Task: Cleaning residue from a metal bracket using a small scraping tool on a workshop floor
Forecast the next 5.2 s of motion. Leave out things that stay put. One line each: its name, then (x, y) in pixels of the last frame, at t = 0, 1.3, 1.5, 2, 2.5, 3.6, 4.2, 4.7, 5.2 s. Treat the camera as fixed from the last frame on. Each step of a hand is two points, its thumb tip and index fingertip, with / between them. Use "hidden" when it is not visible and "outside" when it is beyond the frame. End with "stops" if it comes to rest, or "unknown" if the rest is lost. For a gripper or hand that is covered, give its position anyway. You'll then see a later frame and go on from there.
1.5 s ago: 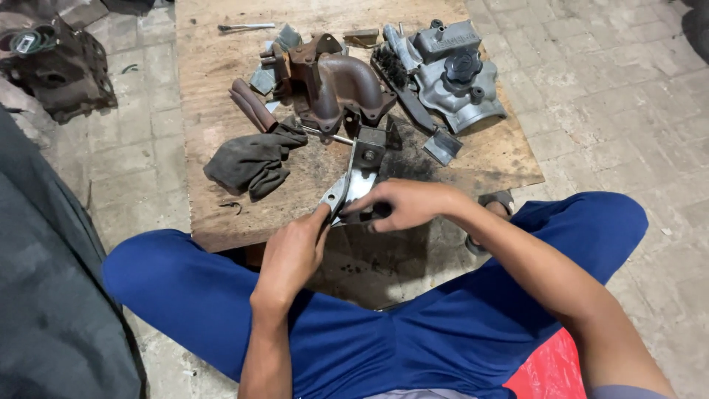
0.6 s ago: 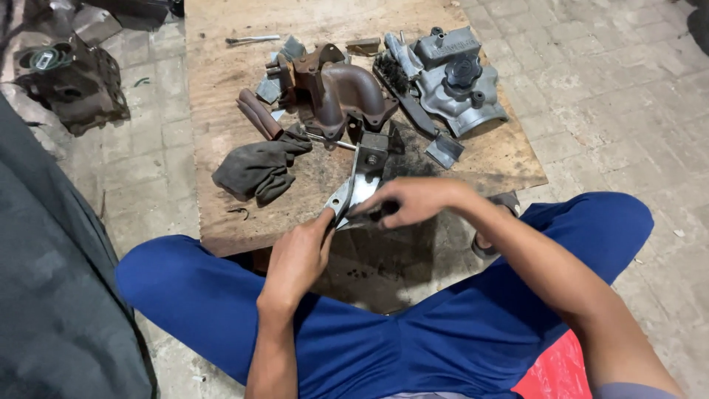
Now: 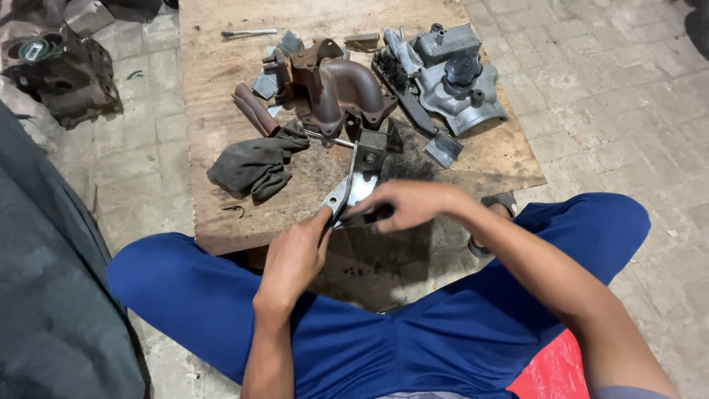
right hand: (377, 235)/(353, 219) (380, 227)/(356, 214) (373, 234)/(349, 218) (375, 234)/(352, 217) (386, 217)/(363, 203) (387, 222)/(364, 209) (375, 240)/(354, 230) (385, 227)/(364, 216) (383, 226)/(361, 213)

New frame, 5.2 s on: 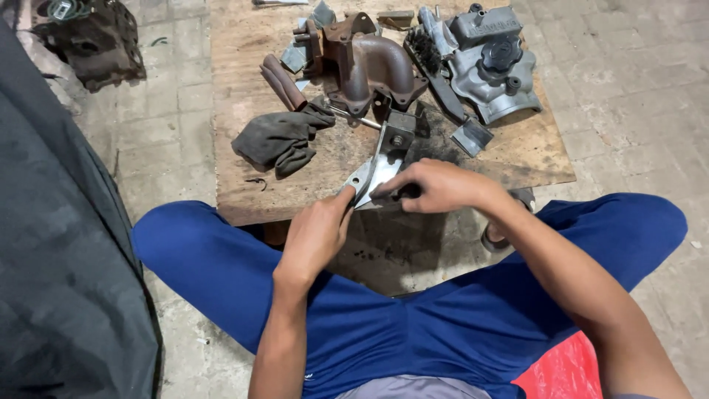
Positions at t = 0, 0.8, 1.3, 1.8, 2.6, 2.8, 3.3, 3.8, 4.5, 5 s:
right hand: (406, 209)/(383, 194) (397, 218)/(375, 200) (398, 214)/(375, 197) (408, 209)/(386, 190) (401, 220)/(375, 196) (406, 211)/(380, 191) (400, 213)/(376, 197) (394, 221)/(372, 206) (400, 220)/(373, 201) (405, 206)/(377, 190)

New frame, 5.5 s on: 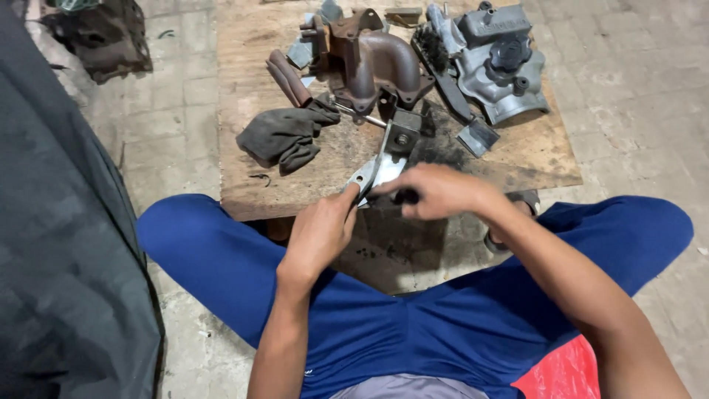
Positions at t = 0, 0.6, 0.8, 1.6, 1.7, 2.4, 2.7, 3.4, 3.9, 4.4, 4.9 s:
right hand: (408, 213)/(383, 196) (412, 207)/(387, 189) (398, 220)/(374, 197) (398, 222)/(372, 201) (404, 211)/(378, 197) (401, 219)/(373, 201) (396, 221)/(368, 201) (406, 206)/(378, 189) (401, 220)/(379, 201) (407, 214)/(384, 197) (393, 223)/(375, 203)

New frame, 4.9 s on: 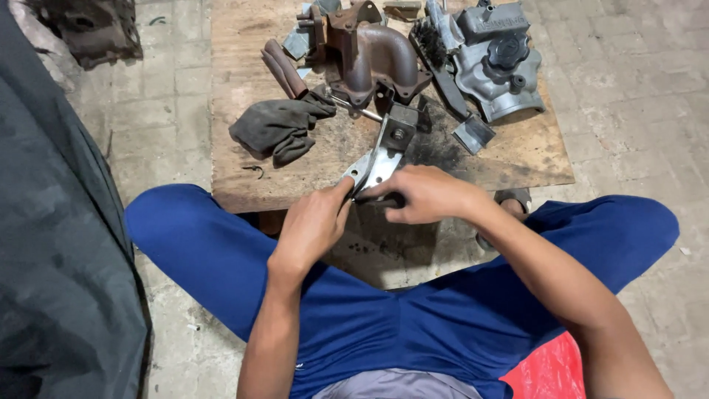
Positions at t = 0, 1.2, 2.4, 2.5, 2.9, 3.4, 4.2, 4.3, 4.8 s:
right hand: (392, 217)/(374, 197) (396, 206)/(378, 192) (406, 202)/(385, 191) (399, 206)/(376, 196) (396, 210)/(373, 197) (393, 210)/(371, 195) (388, 204)/(367, 191) (392, 205)/(372, 193) (398, 200)/(380, 189)

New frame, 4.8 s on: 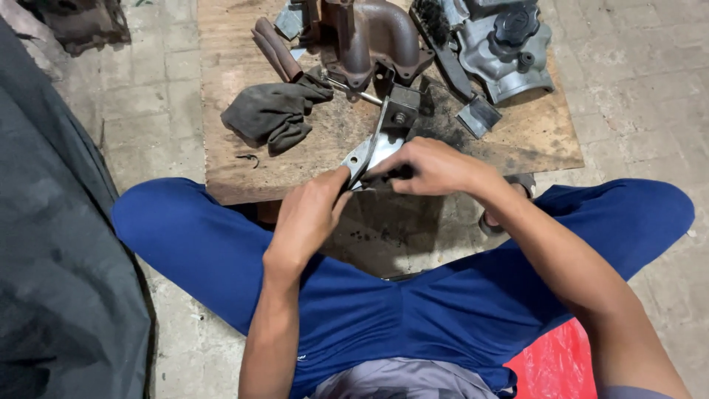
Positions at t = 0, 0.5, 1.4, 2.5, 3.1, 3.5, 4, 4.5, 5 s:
right hand: (395, 189)/(377, 177) (383, 203)/(366, 191) (379, 180)/(375, 172) (364, 202)/(358, 195) (366, 202)/(361, 193) (368, 203)/(361, 193) (371, 199)/(366, 191) (375, 200)/(370, 190) (369, 204)/(361, 194)

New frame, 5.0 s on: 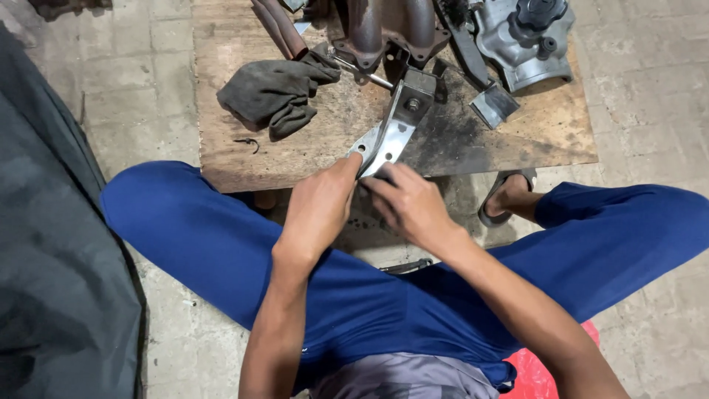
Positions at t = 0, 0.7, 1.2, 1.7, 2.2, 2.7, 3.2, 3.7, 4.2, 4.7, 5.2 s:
right hand: (376, 193)/(367, 182) (377, 194)/(370, 179) (378, 194)/(372, 181) (388, 175)/(381, 165) (380, 189)/(367, 179) (404, 169)/(392, 159) (416, 148)/(409, 140) (405, 157)/(400, 154) (404, 148)/(396, 146) (389, 171)/(388, 171) (402, 142)/(397, 139)

